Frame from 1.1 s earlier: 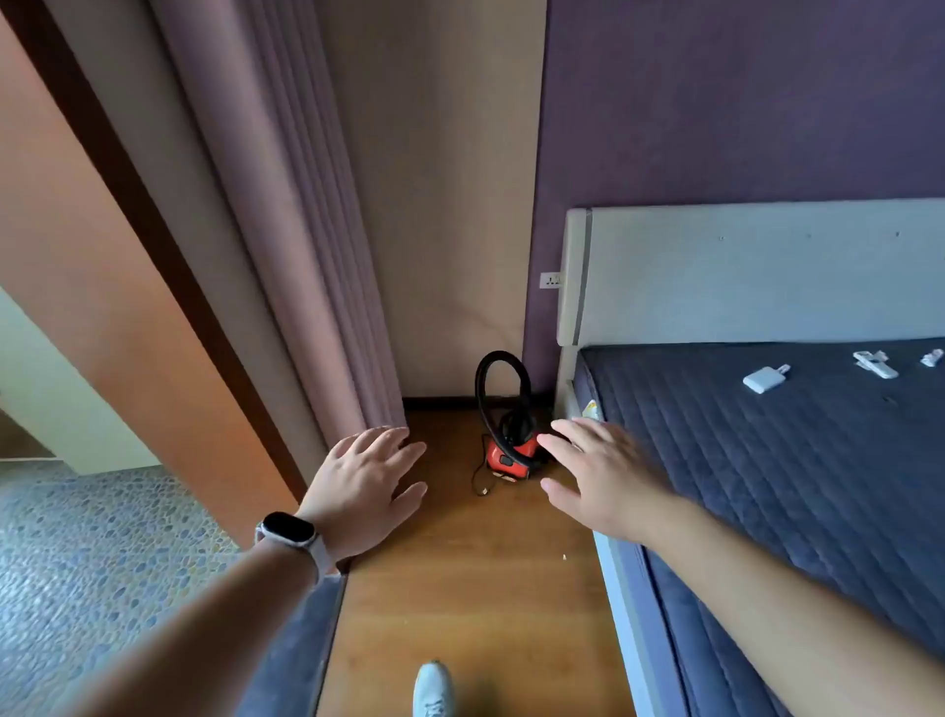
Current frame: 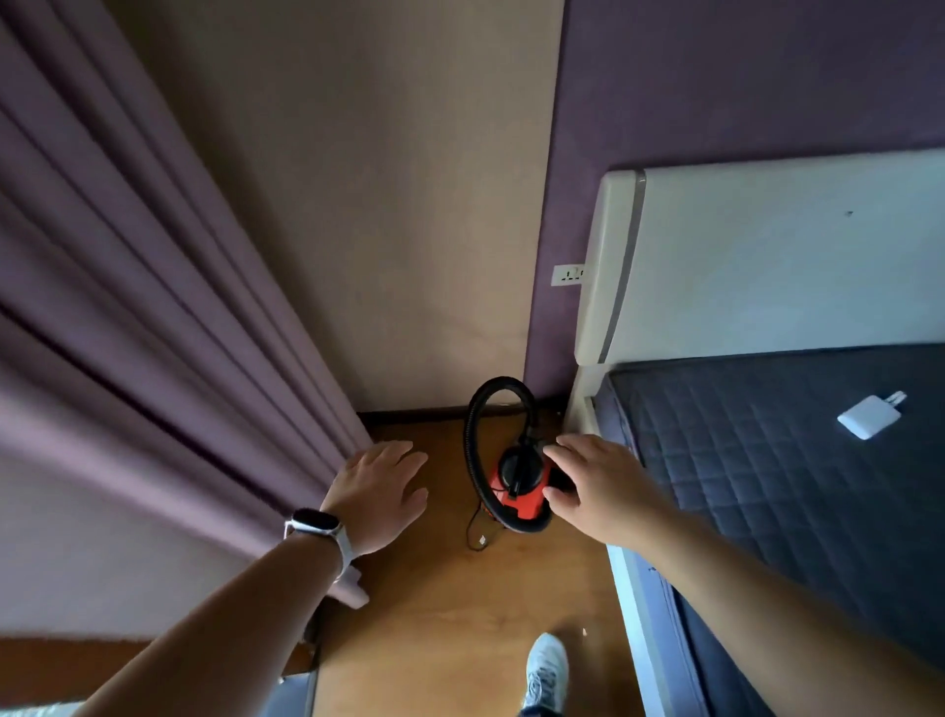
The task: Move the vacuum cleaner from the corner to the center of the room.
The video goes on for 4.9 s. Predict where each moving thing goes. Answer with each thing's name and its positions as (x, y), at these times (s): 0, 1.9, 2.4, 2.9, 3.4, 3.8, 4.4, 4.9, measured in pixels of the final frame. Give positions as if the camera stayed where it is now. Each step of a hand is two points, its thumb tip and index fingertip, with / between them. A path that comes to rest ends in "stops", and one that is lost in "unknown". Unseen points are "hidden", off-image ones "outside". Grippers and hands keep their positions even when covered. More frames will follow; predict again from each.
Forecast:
red and black vacuum cleaner: (520, 482) (515, 490) (497, 512) (499, 480) (554, 424) (584, 420) (625, 527) outside
black ribbed vacuum hose: (475, 407) (489, 401) (528, 375) (556, 271) (655, 141) (791, 112) outside hidden
black vacuum floor nozzle: hidden (551, 471) (542, 488) (579, 443) (681, 444) (708, 484) (654, 700) outside
left hand: (427, 483)/(426, 443) (520, 484)/(519, 478) (514, 479)/(506, 488) (524, 429)/(508, 438) (599, 348)/(577, 360) (645, 344)/(618, 353) (713, 502)/(667, 491) outside
right hand: (548, 489)/(551, 458) (522, 489)/(526, 484) (533, 458)/(536, 453) (565, 407)/(574, 400) (662, 361)/(672, 349) (733, 382)/(753, 381) (819, 649)/(849, 660) unknown

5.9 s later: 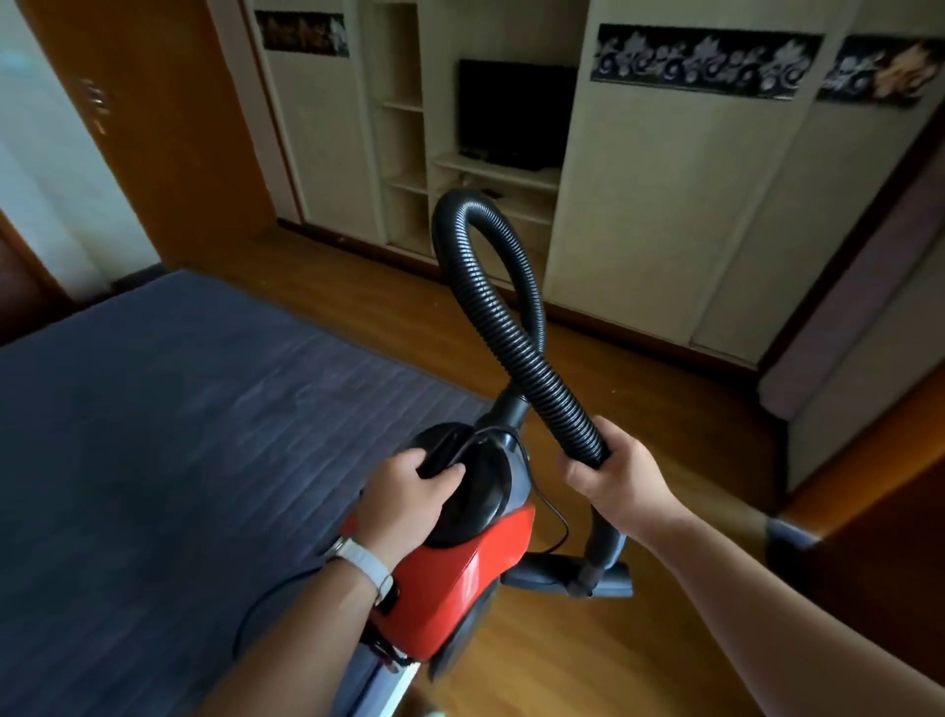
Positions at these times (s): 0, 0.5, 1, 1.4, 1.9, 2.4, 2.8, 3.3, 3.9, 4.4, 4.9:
red and black vacuum cleaner: (447, 541) (498, 397) (597, 325) (623, 282) (608, 234) (593, 204) (583, 182) (525, 181) (451, 155) (416, 146) (379, 146)
black ribbed vacuum hose: (464, 273) (564, 198) (652, 169) (658, 146) (638, 131) (618, 114) (585, 92) (501, 102) (426, 83) (381, 79) (335, 89)
black vacuum floor nozzle: (569, 577) (576, 428) (670, 344) (700, 279) (660, 235) (646, 203) (626, 178) (560, 173) (482, 151) (440, 147) (401, 143)
left hand: (458, 461)/(428, 490) (522, 344)/(499, 360) (607, 287)/(584, 295) (630, 246)/(610, 259) (619, 207)/(605, 222) (597, 185)/(590, 191) (580, 164)/(575, 170) (517, 162)/(511, 168) (443, 138)/(441, 144) (405, 132)/(401, 134) (366, 134)/(363, 135)
right hand: (558, 466)/(574, 457) (596, 355)/(607, 346) (672, 286)/(686, 283) (691, 236)/(699, 231) (660, 196)/(665, 190) (638, 168)/(642, 162) (610, 150)/(616, 144) (541, 148)/(546, 146) (467, 132)/(471, 127) (419, 121)/(421, 119) (379, 125)/(380, 121)

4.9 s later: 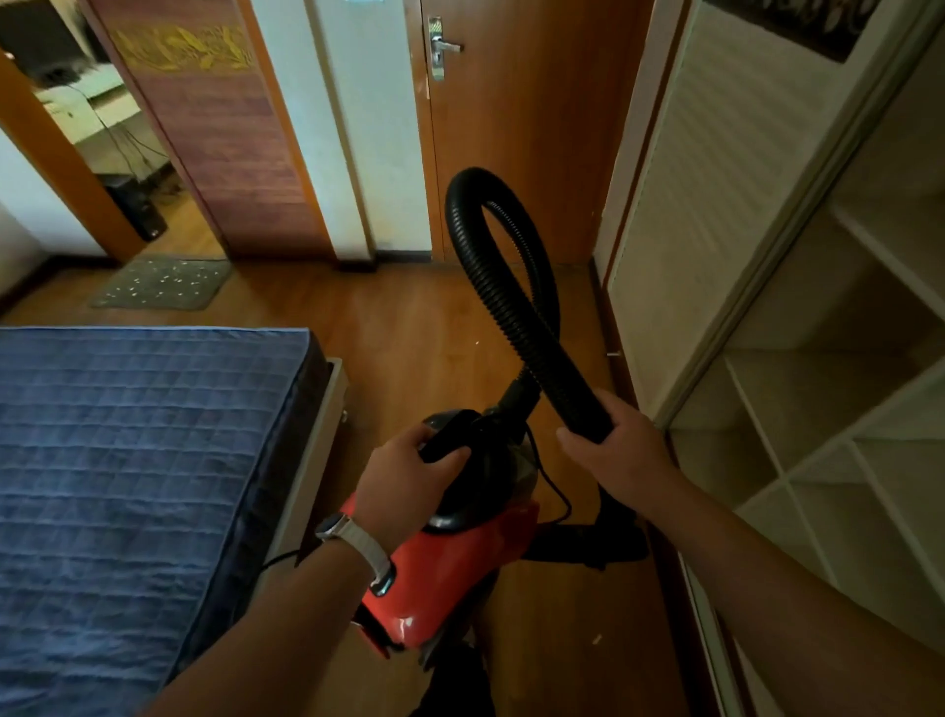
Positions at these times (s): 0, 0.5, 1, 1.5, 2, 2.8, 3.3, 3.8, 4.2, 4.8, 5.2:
red and black vacuum cleaner: (447, 532) (414, 325) (392, 252) (373, 183) (335, 155) (289, 119) (252, 112) (168, 124) (112, 130) (53, 124) (7, 132)
black ribbed vacuum hose: (475, 251) (446, 123) (389, 108) (337, 58) (304, 50) (235, 23) (170, 23) (68, 45) (16, 46) outside outside
black vacuum floor nozzle: (586, 543) (501, 323) (460, 247) (428, 156) (379, 137) (322, 94) (279, 82) (198, 102) (139, 99) (79, 99) (28, 103)
left hand: (466, 446)/(452, 444) (430, 278)/(421, 278) (399, 216)/(392, 216) (367, 153)/(361, 155) (334, 132)/(329, 134) (276, 100)/(271, 105) (228, 93)/(222, 97) (147, 109)/(143, 113) (96, 116)/(92, 118) (32, 113)/(29, 117) outside
right hand: (559, 435)/(569, 429) (497, 267)/(504, 262) (447, 201)/(449, 192) (406, 140)/(405, 123) (365, 116)/(365, 109) (296, 76)/(297, 71) (246, 73)/(251, 65) (162, 88)/(163, 86) (112, 89)/(113, 84) (41, 89)/(42, 85) outside

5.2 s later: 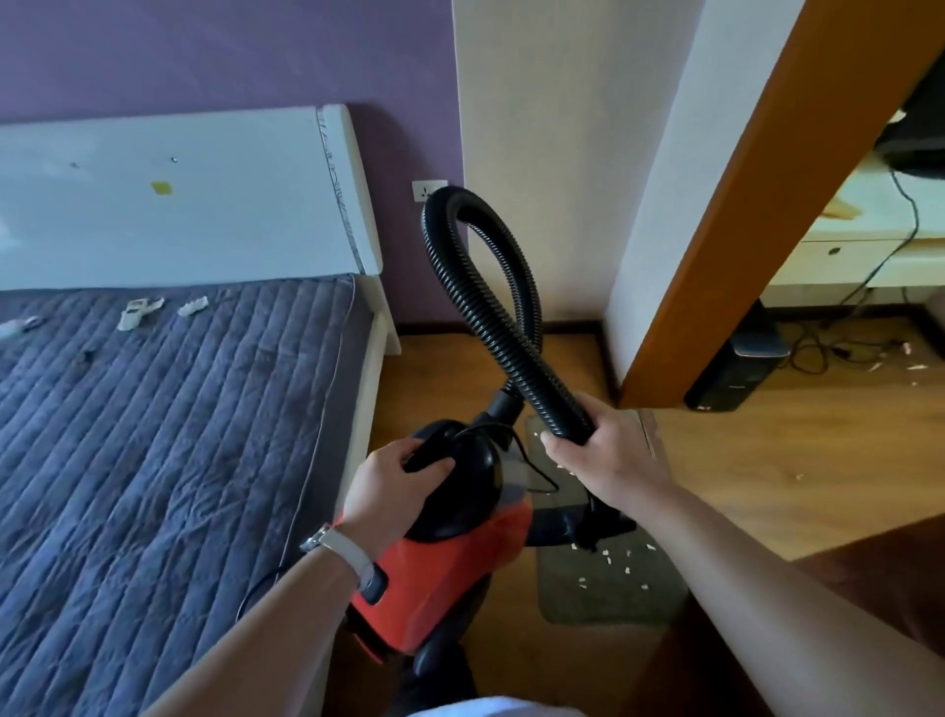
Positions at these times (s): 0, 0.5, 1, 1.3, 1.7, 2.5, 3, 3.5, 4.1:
red and black vacuum cleaner: (440, 535) (372, 336) (403, 259) (433, 225) (453, 217) (487, 330) stops
black ribbed vacuum hose: (450, 266) (444, 155) (451, 127) (483, 117) (485, 126) (513, 258) (525, 271) (545, 276) (541, 278)
black vacuum floor nozzle: (576, 525) (465, 354) (485, 290) (509, 259) (512, 237) (518, 336) (522, 348) stops
left hand: (450, 458)/(443, 451) (409, 312)/(407, 310) (424, 244)/(422, 240) (450, 216)/(448, 215) (466, 217)/(465, 218) (496, 323)/(495, 322) (502, 329)/(502, 328) (507, 332)/(507, 329) (502, 341)/(503, 335)
right hand: (543, 435)/(552, 429) (473, 289)/(482, 284) (480, 233)/(486, 229) (502, 211)/(508, 208) (507, 205)/(511, 199) (521, 307)/(523, 305) (524, 320)/(528, 317) (539, 317)/(546, 315) (532, 317)/(543, 310)

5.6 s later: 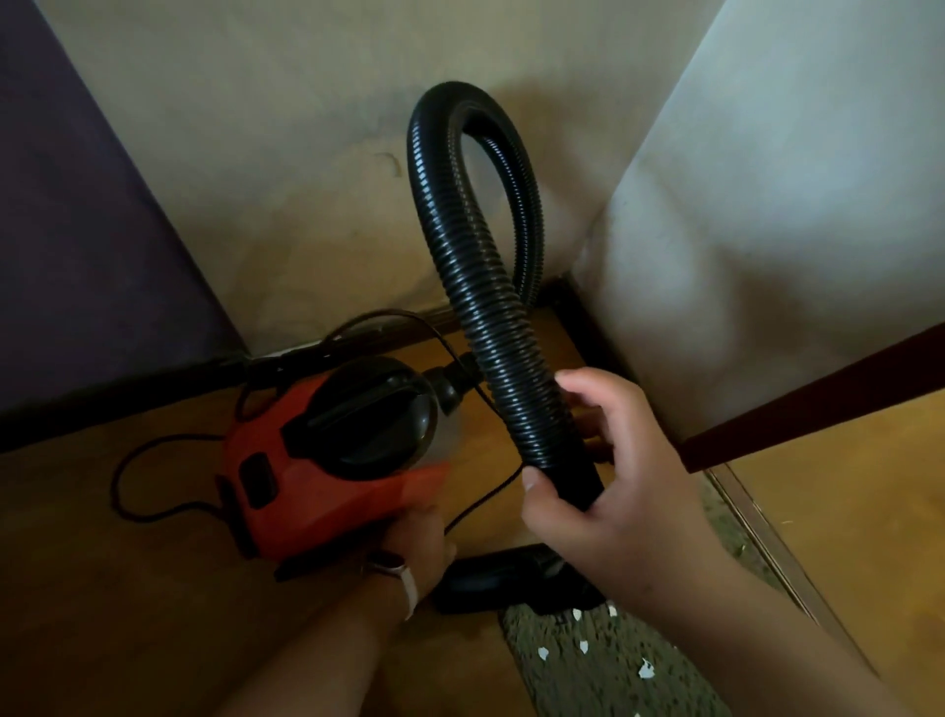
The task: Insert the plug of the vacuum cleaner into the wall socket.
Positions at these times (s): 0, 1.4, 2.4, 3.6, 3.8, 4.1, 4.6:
black ribbed vacuum hose: (447, 207) (172, 270) stops

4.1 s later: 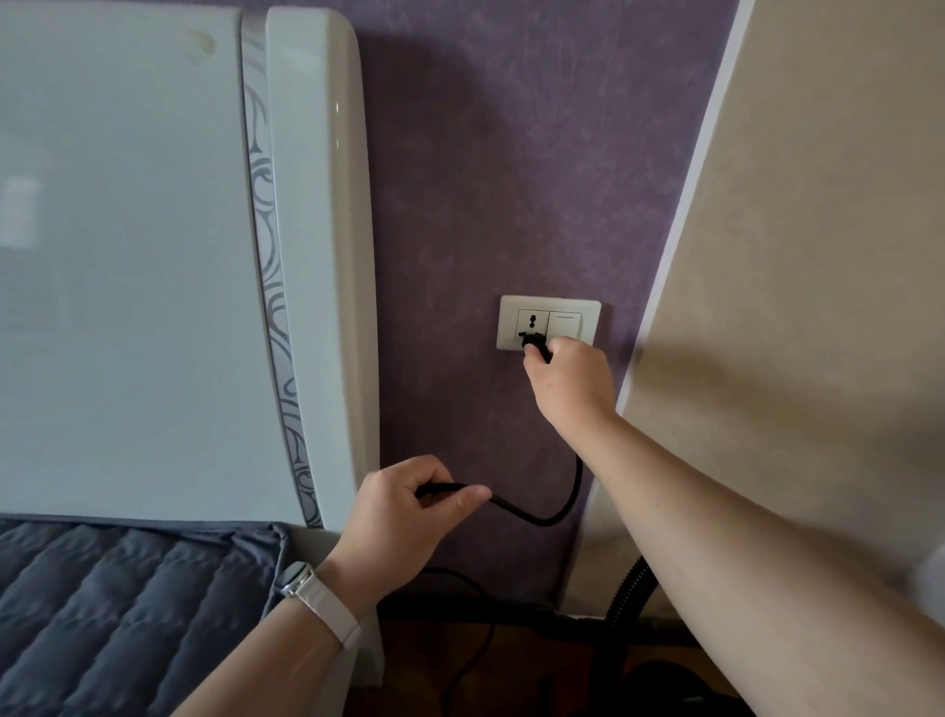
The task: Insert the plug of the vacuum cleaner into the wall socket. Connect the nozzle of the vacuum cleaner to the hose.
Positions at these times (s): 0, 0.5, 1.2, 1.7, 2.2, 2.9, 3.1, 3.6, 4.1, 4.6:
black ribbed vacuum hose: (626, 600) (626, 600) (626, 600) (626, 600) (626, 600) (816, 622) (847, 641) (931, 689) outside outside
left hand: (484, 489)/(446, 510) (485, 476)/(451, 499) (539, 615)/(526, 559) outside outside outside outside outside outside outside
right hand: (536, 346)/(560, 376) (527, 338)/(549, 361) (610, 556)/(609, 527) outside/(781, 710) outside outside outside outside outside outside

